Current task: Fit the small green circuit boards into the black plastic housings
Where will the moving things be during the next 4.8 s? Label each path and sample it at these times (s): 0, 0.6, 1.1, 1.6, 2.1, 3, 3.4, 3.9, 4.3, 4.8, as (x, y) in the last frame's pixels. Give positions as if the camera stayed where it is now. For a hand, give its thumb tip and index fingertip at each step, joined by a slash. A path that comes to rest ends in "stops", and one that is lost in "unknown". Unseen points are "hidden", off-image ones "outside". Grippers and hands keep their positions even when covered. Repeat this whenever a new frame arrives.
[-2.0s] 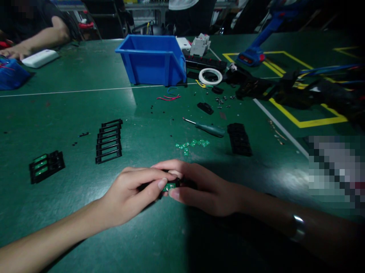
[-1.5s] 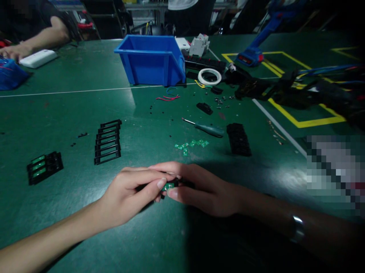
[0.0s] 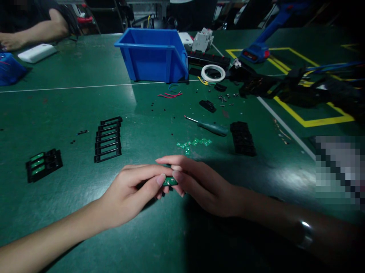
small green circuit board: (170, 181) (170, 178) (167, 172) (166, 169) (161, 161) (164, 163) stops
black plastic housing: (169, 183) (163, 178) (162, 172) (161, 170) (158, 162) (160, 164) (159, 165) stops
left hand: (165, 179)/(182, 179) (169, 186)/(182, 175) (168, 179)/(182, 174) (168, 176)/(179, 165) (161, 168)/(169, 151) (160, 170)/(172, 153) (160, 171)/(171, 152) (160, 171)/(171, 153) stops
right hand: (175, 177)/(158, 164) (177, 173)/(158, 160) (176, 168)/(161, 156) (176, 165)/(161, 152) (174, 160)/(170, 161) (172, 162)/(170, 168) (172, 163)/(170, 170) stops

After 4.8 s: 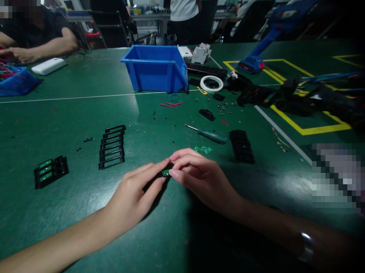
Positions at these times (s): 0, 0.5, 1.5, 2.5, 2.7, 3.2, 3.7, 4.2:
left hand: (164, 180)/(173, 162) (165, 180)/(173, 162) (164, 181)/(174, 161) (164, 181)/(173, 163) (164, 181)/(173, 163) (164, 181)/(173, 164) (167, 183)/(175, 167) (170, 185)/(174, 169)

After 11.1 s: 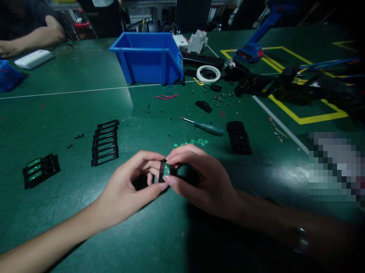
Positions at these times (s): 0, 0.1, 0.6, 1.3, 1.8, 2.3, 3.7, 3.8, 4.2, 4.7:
small green circuit board: (167, 170) (167, 171) (166, 174) (163, 176) (163, 179) stops
left hand: (168, 182)/(167, 161) (168, 183)/(165, 162) (167, 186)/(162, 165) (157, 172)/(167, 159) (160, 175)/(170, 160) (162, 178)/(172, 162) stops
right hand: (170, 181)/(170, 166) (171, 182)/(169, 167) (171, 185)/(169, 173) (168, 187)/(165, 179) (167, 190)/(165, 181) (166, 190)/(166, 181) (163, 189)/(165, 181) (163, 189)/(165, 182) (163, 189)/(164, 181) (168, 190)/(168, 182)

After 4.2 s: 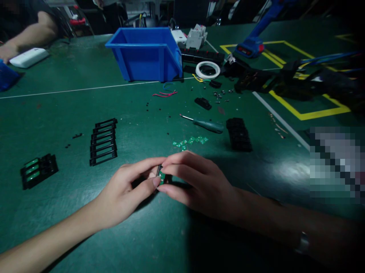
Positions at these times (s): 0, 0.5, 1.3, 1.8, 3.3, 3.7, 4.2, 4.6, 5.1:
left hand: (161, 177)/(170, 161) (160, 176)/(172, 161) (159, 177)/(171, 161) (160, 178)/(171, 163) (158, 174)/(169, 162) (162, 178)/(170, 162) (164, 179)/(169, 161) (166, 178)/(171, 158) (160, 167)/(172, 156)
right hand: (162, 187)/(163, 180) (167, 189)/(166, 181) (169, 188)/(166, 180) (166, 189)/(164, 181) (167, 190)/(163, 180) (166, 191)/(162, 180) (166, 191)/(160, 182) (168, 187)/(164, 177) (166, 182)/(165, 169)

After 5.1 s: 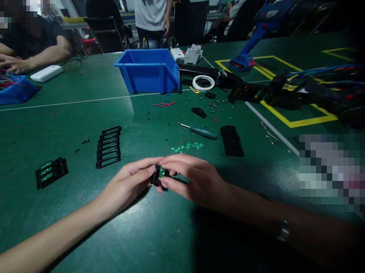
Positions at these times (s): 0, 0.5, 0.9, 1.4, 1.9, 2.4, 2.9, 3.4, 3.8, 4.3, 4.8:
left hand: (158, 169)/(169, 159) (160, 169)/(166, 160) (158, 163)/(171, 159) (158, 166)/(168, 155) (157, 167)/(166, 157) (159, 168)/(167, 156) (159, 169)/(166, 157) (158, 173)/(167, 161) (158, 172)/(169, 164) (160, 176)/(169, 163) (161, 178)/(171, 165)
right hand: (164, 182)/(162, 170) (166, 181)/(163, 172) (166, 178)/(162, 168) (162, 183)/(163, 173) (162, 183)/(163, 174) (163, 183)/(162, 172) (162, 183)/(161, 174) (163, 184)/(162, 176) (163, 187)/(164, 180) (163, 186)/(164, 183) (163, 188)/(163, 184)

